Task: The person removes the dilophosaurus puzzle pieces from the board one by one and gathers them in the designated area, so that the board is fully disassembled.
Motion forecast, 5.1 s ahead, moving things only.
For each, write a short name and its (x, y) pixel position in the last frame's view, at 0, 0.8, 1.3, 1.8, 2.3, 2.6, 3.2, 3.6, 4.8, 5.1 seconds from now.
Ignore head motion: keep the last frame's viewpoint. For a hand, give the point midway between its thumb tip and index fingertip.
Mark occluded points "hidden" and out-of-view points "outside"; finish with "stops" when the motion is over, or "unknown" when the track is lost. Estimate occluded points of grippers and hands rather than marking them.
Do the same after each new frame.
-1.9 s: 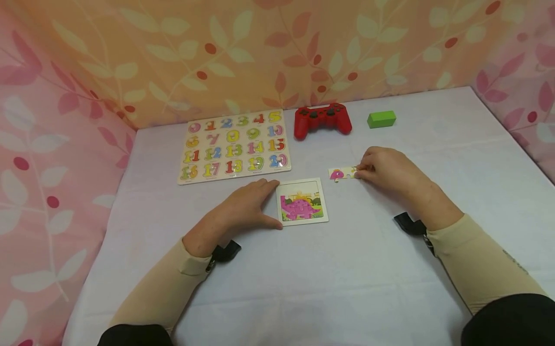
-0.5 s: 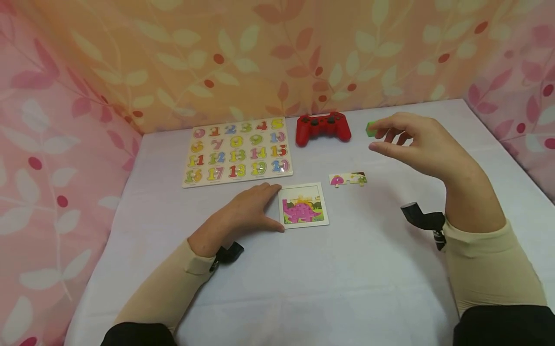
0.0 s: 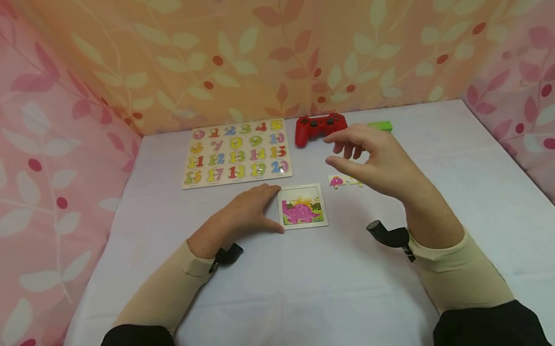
pink and green puzzle piece (dinosaur neck): (289, 207) (289, 207) (289, 206) (291, 205) (294, 203) (295, 198) (317, 175) (339, 169) (336, 191) (335, 191)
right hand: (326, 154) (289, 203) (289, 207) (290, 209) (292, 209) (296, 202) (318, 180) (343, 172) (339, 193) (340, 196)

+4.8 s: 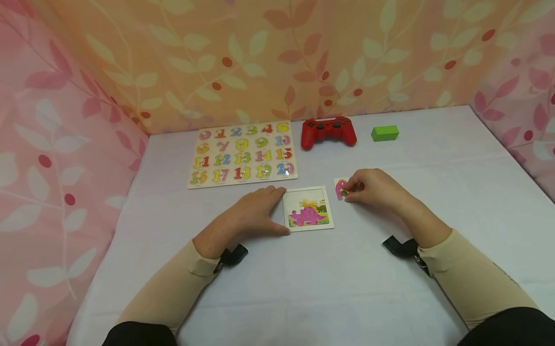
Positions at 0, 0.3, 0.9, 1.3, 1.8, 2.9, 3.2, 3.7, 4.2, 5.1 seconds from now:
pink and yellow puzzle piece (dinosaur back): (308, 208) (308, 208) (308, 208) (308, 208) (308, 208) (308, 205) (311, 204) (311, 203) (317, 193) (363, 169)
right hand: (345, 196) (345, 200) (352, 182) (351, 171) (314, 193) (306, 206) (307, 210) (306, 208) (313, 195) (360, 169)

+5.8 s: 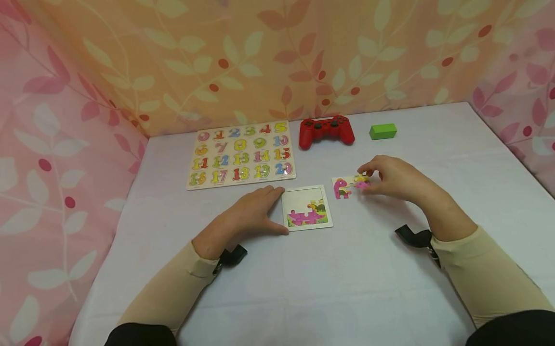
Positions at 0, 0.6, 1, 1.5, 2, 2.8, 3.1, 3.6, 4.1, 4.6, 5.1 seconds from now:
pink and yellow puzzle piece (dinosaur back): (362, 182) (354, 191) stops
green and yellow puzzle piece: (319, 206) (319, 206) (319, 206) (319, 206) (319, 206) (319, 206) (319, 206) (318, 206) (318, 203) (321, 200) (329, 189)
right hand: (360, 182) (354, 193) (353, 195) (352, 195) (349, 174) (315, 199) (312, 210) (313, 212) (315, 209) (319, 205) (325, 193)

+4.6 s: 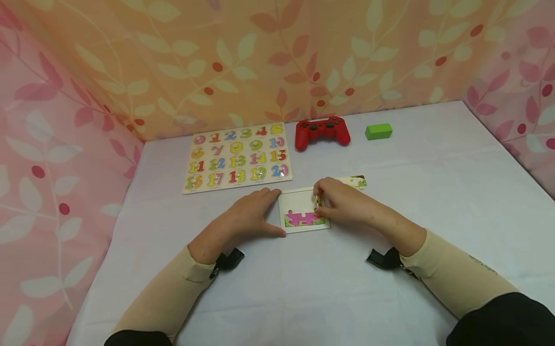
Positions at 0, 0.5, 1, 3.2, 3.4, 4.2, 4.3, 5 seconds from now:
green and yellow puzzle piece: (317, 201) (325, 190) (345, 173) (386, 202) (389, 202) (388, 197) (387, 198) (382, 189)
right hand: (315, 206) (321, 194) (339, 177) (392, 201) (390, 201) (389, 192) (389, 193) (384, 191)

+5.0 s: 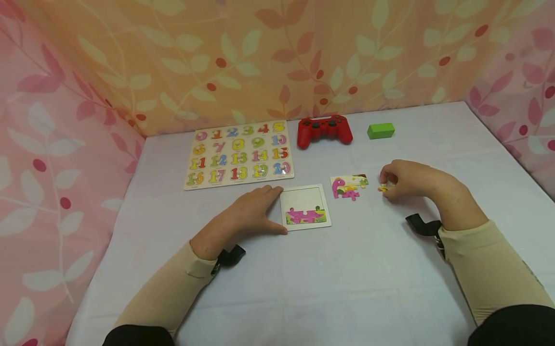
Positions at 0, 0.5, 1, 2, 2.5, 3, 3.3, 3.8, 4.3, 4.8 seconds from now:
green and yellow puzzle piece: (384, 188) (379, 175) (363, 187) stops
right hand: (386, 190) (376, 177) (360, 191) (361, 193) (363, 180) (367, 165) (362, 165) (334, 180) (291, 213) (291, 219)

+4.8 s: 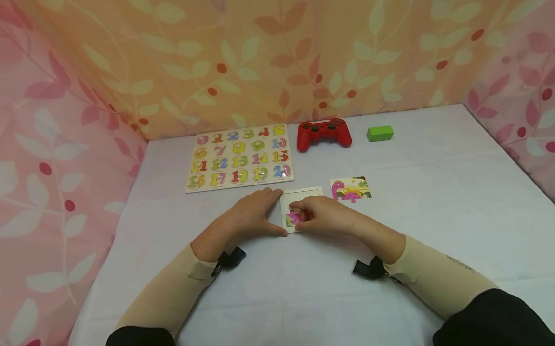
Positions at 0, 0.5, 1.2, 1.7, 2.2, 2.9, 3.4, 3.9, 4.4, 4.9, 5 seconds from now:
pink and green corner puzzle piece: (292, 220) (293, 219) (298, 215) (304, 212) (319, 197) (345, 194) (341, 205) stops
right hand: (291, 220) (292, 221) (294, 222) (299, 219) (315, 202) (343, 197) (340, 208) (341, 208) (341, 207) (343, 190) (344, 185)

